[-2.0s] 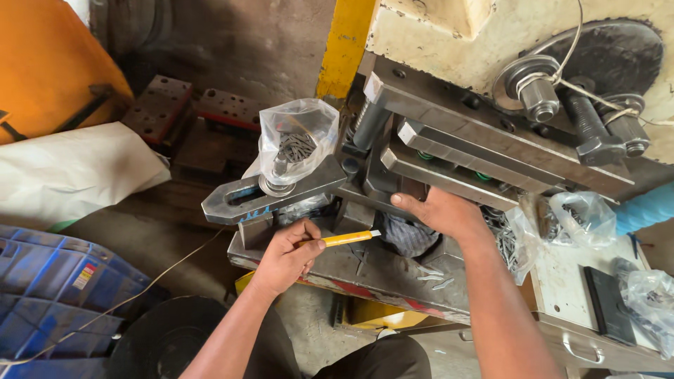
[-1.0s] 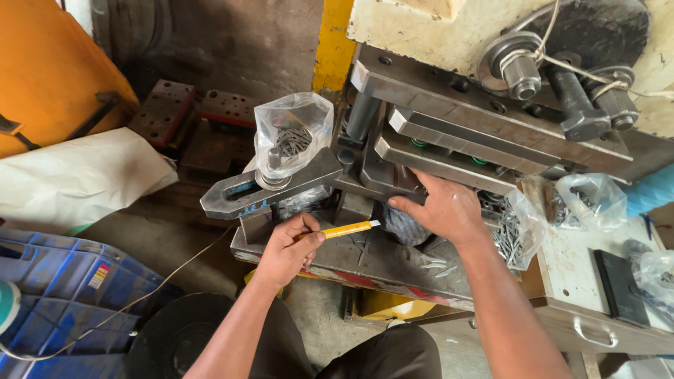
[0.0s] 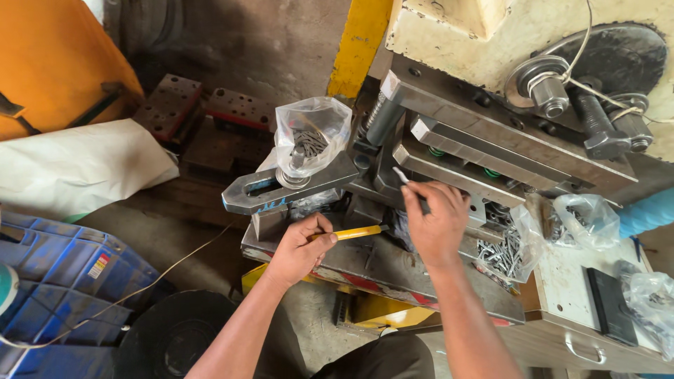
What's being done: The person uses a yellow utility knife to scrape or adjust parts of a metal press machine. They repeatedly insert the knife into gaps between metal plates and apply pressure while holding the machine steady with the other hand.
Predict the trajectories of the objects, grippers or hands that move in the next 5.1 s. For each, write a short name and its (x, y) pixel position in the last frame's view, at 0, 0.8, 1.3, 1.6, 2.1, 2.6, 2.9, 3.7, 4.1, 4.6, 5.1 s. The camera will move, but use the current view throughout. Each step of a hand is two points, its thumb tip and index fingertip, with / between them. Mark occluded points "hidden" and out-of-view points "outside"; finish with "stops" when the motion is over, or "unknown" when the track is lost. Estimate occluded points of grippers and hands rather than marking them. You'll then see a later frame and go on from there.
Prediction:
right hand: (404, 191)/(410, 188) (397, 199)/(418, 157) (400, 198)/(418, 162) (398, 203)/(420, 162) (403, 204)/(419, 170) (376, 260)/(380, 254) (370, 255)/(377, 253) (425, 216)/(429, 200) (407, 192)/(430, 163) (403, 190)/(429, 155) (403, 177)/(425, 156)

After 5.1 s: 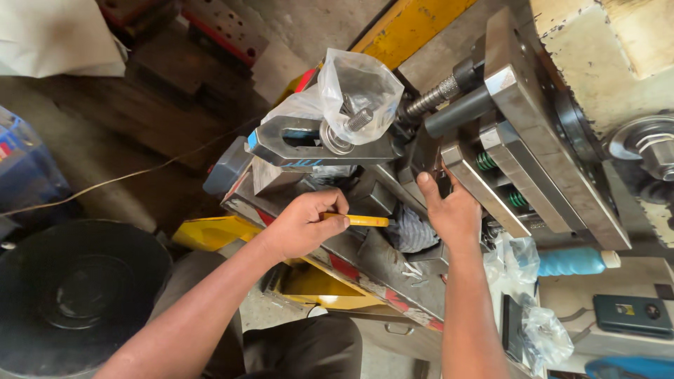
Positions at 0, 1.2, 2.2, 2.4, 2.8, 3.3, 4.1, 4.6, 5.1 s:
yellow utility knife: (359, 220) (359, 221) (359, 222) (358, 222) (361, 222) (362, 216) (440, 204) (426, 189) (433, 192)
left hand: (348, 223)/(343, 222) (349, 224)/(340, 224) (349, 225)/(341, 225) (348, 226)/(341, 226) (344, 226)/(338, 227) (329, 211)/(324, 214) (429, 203)/(428, 203) (416, 185)/(414, 181) (425, 189)/(423, 185)
right hand: (419, 178)/(440, 163) (425, 171)/(442, 167) (428, 178)/(445, 166) (429, 181)/(444, 164) (406, 202)/(451, 172) (420, 248)/(443, 224) (407, 288)/(413, 277) stops

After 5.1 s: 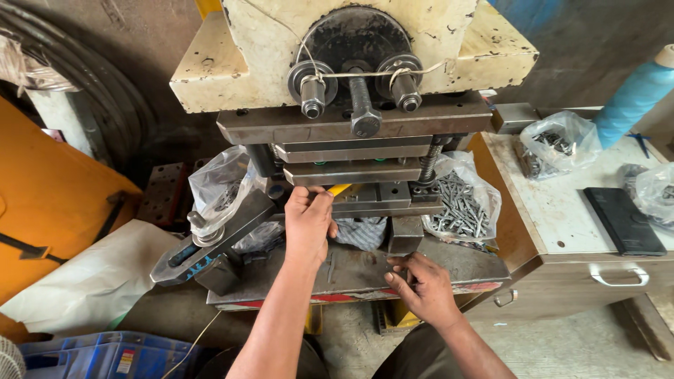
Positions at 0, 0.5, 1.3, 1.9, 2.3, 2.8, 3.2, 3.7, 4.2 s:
yellow utility knife: (337, 189) (330, 239) (311, 253) (312, 254) (309, 255) (303, 255) (302, 256) (308, 255) (312, 254)
left hand: (329, 193)/(324, 192) (305, 252)/(300, 255) (289, 267)/(283, 269) (288, 267)/(283, 267) (284, 269)/(280, 269) (278, 269)/(275, 268) (277, 270)/(275, 268) (284, 268)/(280, 269) (289, 267)/(285, 268)
right hand: (388, 275)/(392, 262) (398, 262)/(404, 243) (361, 225)/(382, 179) (396, 206)/(401, 193) (385, 211)/(393, 188) (389, 205)/(393, 197) (490, 212)/(496, 204) (386, 229)/(392, 204) (384, 203)/(385, 198)

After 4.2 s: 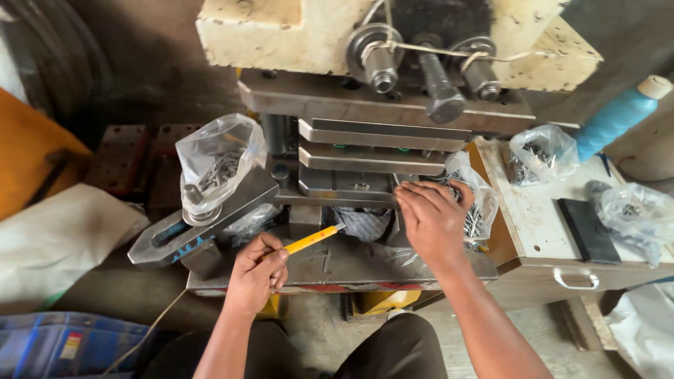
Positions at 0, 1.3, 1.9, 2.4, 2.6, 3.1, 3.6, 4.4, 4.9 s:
left hand: (284, 253)/(279, 254) (300, 254)/(295, 254) (296, 258)/(290, 258) (291, 258)/(285, 259) (291, 257)/(285, 257) (289, 257)/(283, 256) (297, 255)/(290, 256) stops
right hand: (397, 196)/(399, 192) (367, 198)/(393, 150) (361, 197)/(384, 148) (410, 254)/(420, 235) (401, 287)/(412, 260) (419, 283)/(422, 277) (402, 233)/(410, 208) (358, 177)/(378, 139) (365, 178)/(381, 139)

